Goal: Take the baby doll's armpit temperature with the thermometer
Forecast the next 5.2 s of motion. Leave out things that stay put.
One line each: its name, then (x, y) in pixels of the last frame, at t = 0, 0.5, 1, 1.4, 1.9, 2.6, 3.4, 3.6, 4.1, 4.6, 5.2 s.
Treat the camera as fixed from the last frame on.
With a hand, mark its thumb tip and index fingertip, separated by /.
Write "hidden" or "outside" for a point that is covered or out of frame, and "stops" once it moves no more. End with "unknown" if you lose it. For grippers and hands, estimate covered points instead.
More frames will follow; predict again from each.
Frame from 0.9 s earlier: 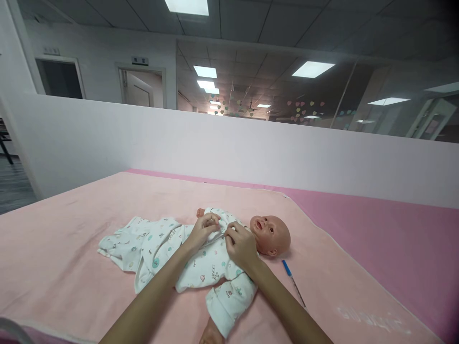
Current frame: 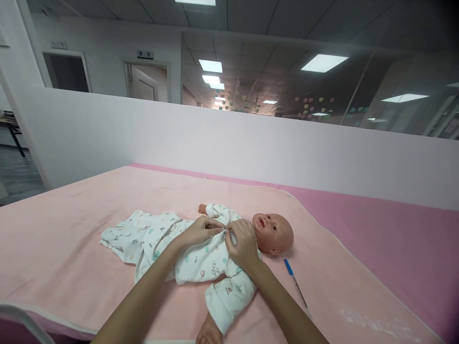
left hand: (224, 229)/(228, 232) (227, 237)/(229, 235) (224, 235)/(227, 237) (223, 234)/(226, 239) (223, 233)/(225, 236) (224, 232)/(223, 235) (224, 233)/(224, 234) (224, 233)/(225, 234) (225, 230)/(223, 235) (222, 227)/(223, 233) (209, 253)/(204, 245)
right hand: (230, 232)/(227, 234) (230, 231)/(227, 233) (231, 232)/(226, 229) (231, 231)/(225, 228) (230, 232)/(225, 231) (230, 232)/(225, 231) (230, 233)/(226, 235) (231, 232)/(227, 235) (228, 235)/(223, 226) (226, 234)/(221, 224) (220, 236)/(215, 237)

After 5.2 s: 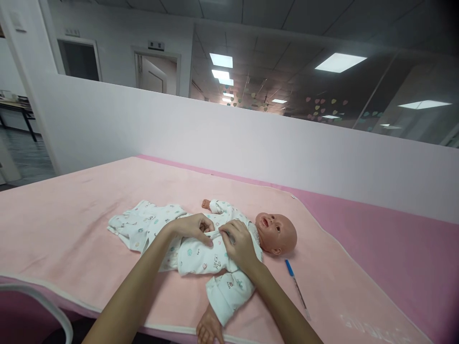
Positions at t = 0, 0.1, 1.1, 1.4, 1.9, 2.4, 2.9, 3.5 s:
left hand: (213, 247)/(208, 240) (213, 244)/(209, 238) (209, 242)/(212, 236) (209, 241)/(211, 236) (206, 237)/(212, 237) (205, 238)/(210, 238) (207, 239)/(211, 237) (212, 236)/(209, 240)

